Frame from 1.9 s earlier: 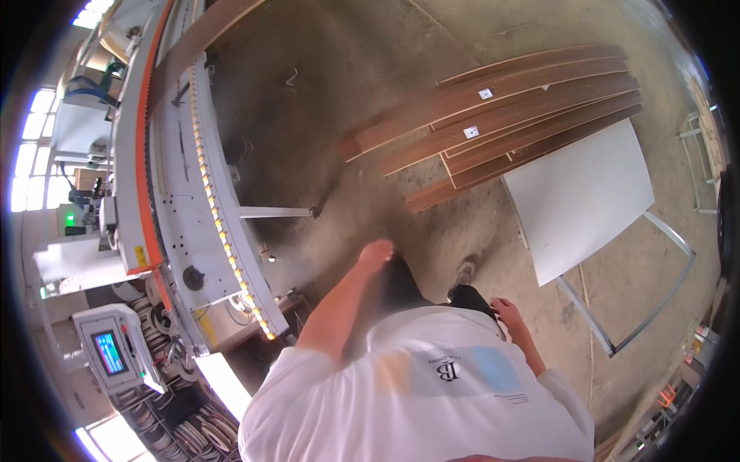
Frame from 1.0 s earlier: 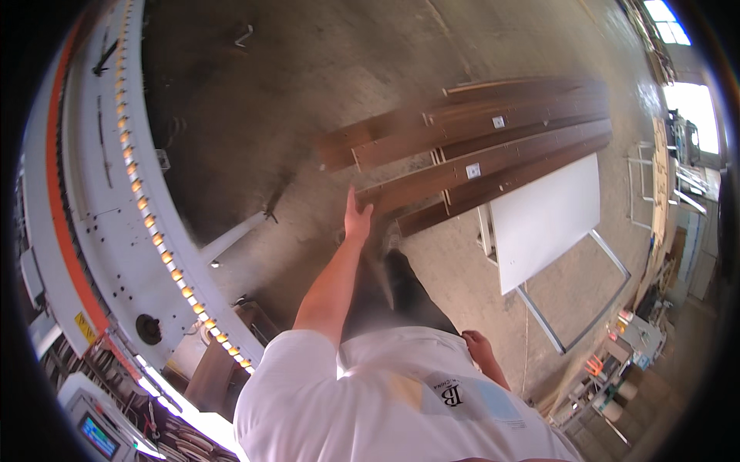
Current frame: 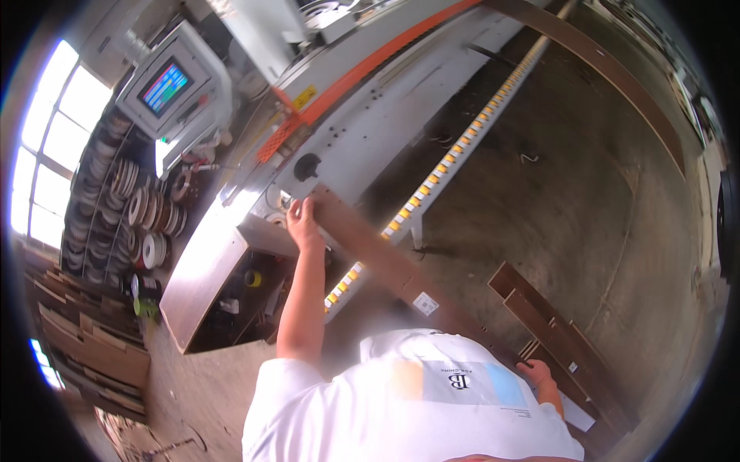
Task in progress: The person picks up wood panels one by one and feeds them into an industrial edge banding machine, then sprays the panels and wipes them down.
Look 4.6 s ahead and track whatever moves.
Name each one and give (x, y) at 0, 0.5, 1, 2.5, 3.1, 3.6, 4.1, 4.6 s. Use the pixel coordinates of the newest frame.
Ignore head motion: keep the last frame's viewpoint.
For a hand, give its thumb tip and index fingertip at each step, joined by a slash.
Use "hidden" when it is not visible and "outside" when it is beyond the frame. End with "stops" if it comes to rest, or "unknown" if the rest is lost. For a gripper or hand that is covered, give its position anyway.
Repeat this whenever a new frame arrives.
narrow brown wood panel: (445, 320) (375, 232) (348, 203) (516, 78) stops
narrow brown wood panel: (570, 364) (570, 364) (570, 364) (570, 364) (566, 366) (561, 366) (550, 345) (510, 324)
left hand: (306, 199)/(300, 199) (317, 180)/(303, 183) (308, 170)/(294, 168) (401, 180)/(393, 170) (408, 205)/(403, 183) (410, 205)/(403, 183) (438, 236)/(447, 209) (402, 228)/(397, 209)
right hand: (517, 366)/(526, 370) (480, 306)/(491, 317) (459, 274)/(470, 284) (467, 244)/(468, 243) (508, 324)/(525, 309) (506, 323)/(518, 309) (478, 290)/(497, 269) (435, 263)/(455, 240)

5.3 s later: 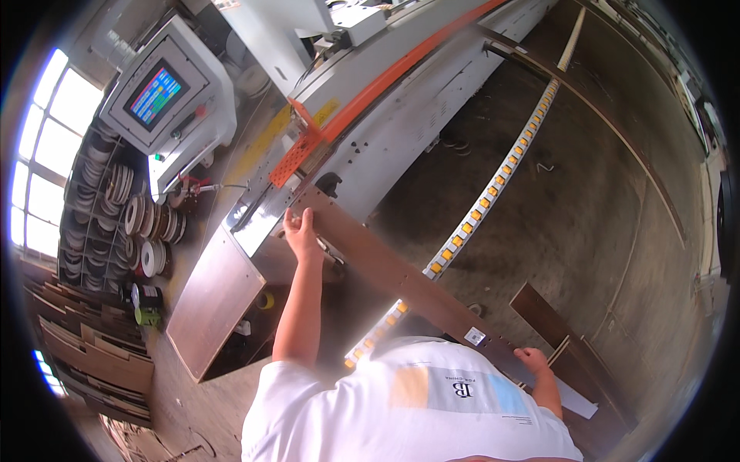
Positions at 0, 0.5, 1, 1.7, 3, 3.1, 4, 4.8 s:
narrow brown wood panel: (451, 318) (440, 295) (430, 274) (449, 261) (563, 212) stops
left hand: (308, 211)/(292, 207) (336, 207)/(317, 207) (327, 192)/(310, 190) (337, 176)/(320, 173) (457, 254)/(452, 259) (468, 281)/(457, 285) (494, 362)/(492, 360) (527, 365)/(524, 353)
right hand: (514, 352)/(521, 358) (501, 333)/(509, 341) (487, 308)/(495, 316) (505, 289)/(510, 297) (462, 400)/(458, 398) (452, 396)/(449, 395) (405, 425)/(402, 422) (363, 424)/(364, 418)

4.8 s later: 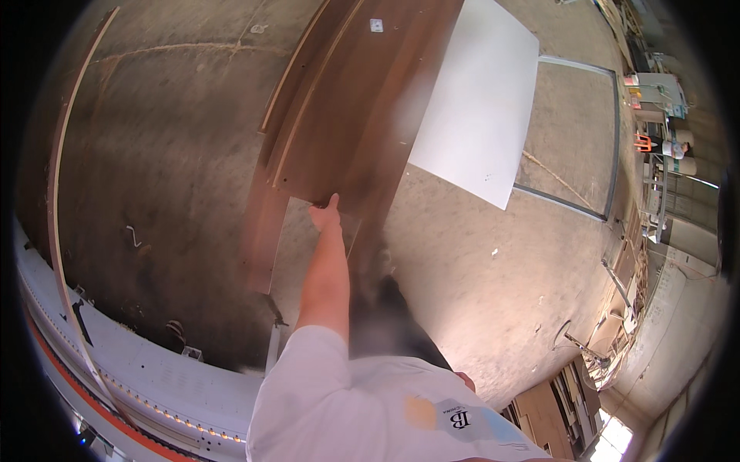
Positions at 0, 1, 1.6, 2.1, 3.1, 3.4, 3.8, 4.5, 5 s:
long medium-width brown wood panel: (358, 75) (401, 241) (363, 432) outside outside (330, 306) (335, 394) (330, 402) (328, 461)
left hand: (335, 195)/(321, 202) (320, 315)/(319, 316) (330, 456)/(333, 454) outside/(330, 461) outside (354, 455)/(347, 458) (339, 437)/(328, 446) (330, 447)/(318, 453) outside
right hand: (455, 377)/(450, 374) (447, 282)/(446, 282) (383, 284)/(384, 281) (359, 350)/(376, 345) (411, 260)/(410, 255) (406, 206)/(411, 202) (394, 203)/(387, 210) (402, 228)/(392, 230) (372, 364)/(376, 358)

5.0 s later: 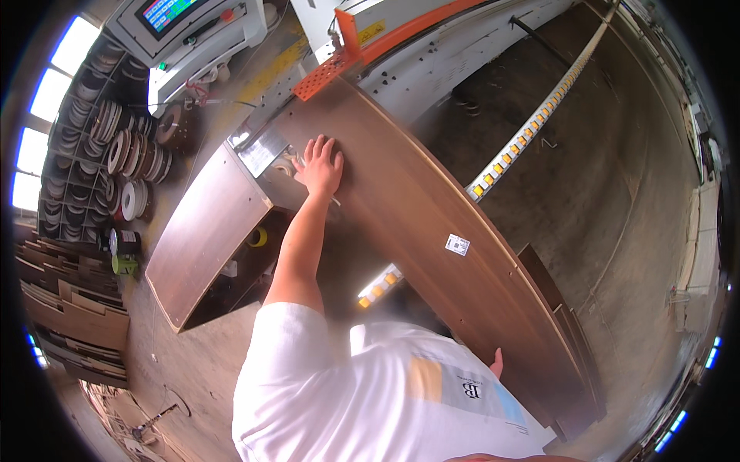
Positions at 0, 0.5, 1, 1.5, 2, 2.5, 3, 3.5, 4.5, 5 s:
long medium-width brown wood panel: (445, 243) (446, 226) (473, 201) (583, 89) stops
long wide brown wood panel: (575, 388) (575, 388) (575, 388) (575, 388) (575, 388) (575, 388) (562, 375) (562, 375) (524, 353) (516, 338)
left hand: (341, 154)/(333, 140) (343, 142)/(333, 129) (367, 120)/(357, 108) (400, 106)/(398, 94) (486, 272)/(489, 272) (490, 320)/(490, 319) (520, 331)/(516, 328) (514, 331)/(510, 327) (347, 166)/(346, 170) (364, 218)/(372, 192)
right hand: (502, 347)/(488, 344) (506, 332)/(493, 333) (532, 306)/(522, 309) (523, 296)/(521, 295) (444, 371)/(437, 373) (437, 399)/(428, 397) (430, 407)/(423, 404) (429, 399)/(424, 398) (469, 346)/(457, 339) (475, 362)/(458, 359)

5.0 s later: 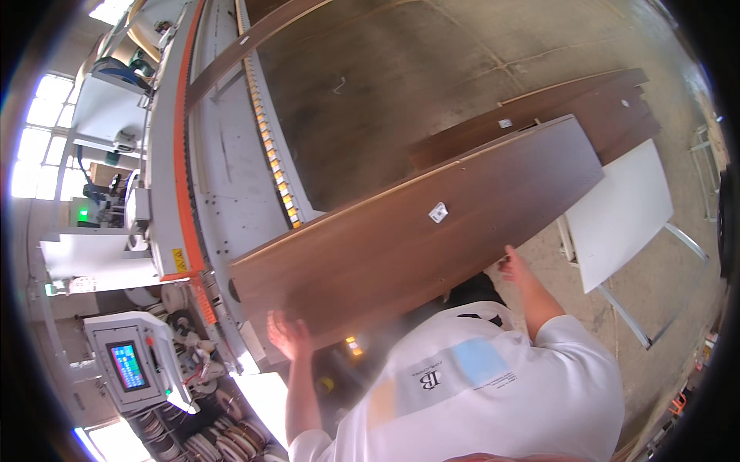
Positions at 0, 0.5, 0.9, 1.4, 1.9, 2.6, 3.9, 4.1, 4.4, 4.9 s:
long wide brown wood panel: (434, 237) (445, 228) (445, 229) (444, 230) (447, 221) (432, 230) (360, 268) (360, 267) (359, 253) (350, 213)
left hand: (299, 323)/(279, 312) (325, 320)/(307, 311) unknown
right hand: (507, 246)/(503, 257) (540, 222)/(539, 230) (453, 242)/(449, 218) (453, 242)/(449, 213) (521, 234)/(529, 220) (550, 217)/(537, 217) (502, 239)/(493, 249) (495, 238)/(488, 250) (484, 230)/(479, 243) (469, 185)/(471, 196)

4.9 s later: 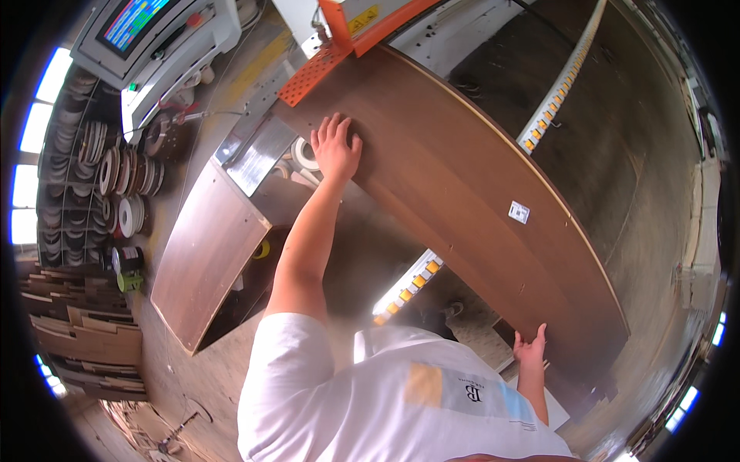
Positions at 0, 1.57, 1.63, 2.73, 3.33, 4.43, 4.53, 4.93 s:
long wide brown wood panel: (486, 214) (610, 63) stops
shorter wide brown wood panel: (596, 391) (596, 391) (596, 391) (606, 384) (602, 398) (582, 399) (578, 391) (538, 359)
left hand: (354, 137)/(347, 120) (487, 304)/(482, 299) (490, 301)/(486, 295) (568, 323)/(565, 316) (551, 330)/(544, 325) (479, 300)/(477, 295) (460, 288)/(457, 283) (381, 223)/(375, 232)
right hand: (546, 322)/(533, 322) (443, 383)/(435, 381) (441, 380)/(432, 379) (405, 358)/(396, 355) (441, 381)/(433, 377) (511, 369)/(500, 362) (514, 368)/(503, 362) (496, 346)/(488, 343)

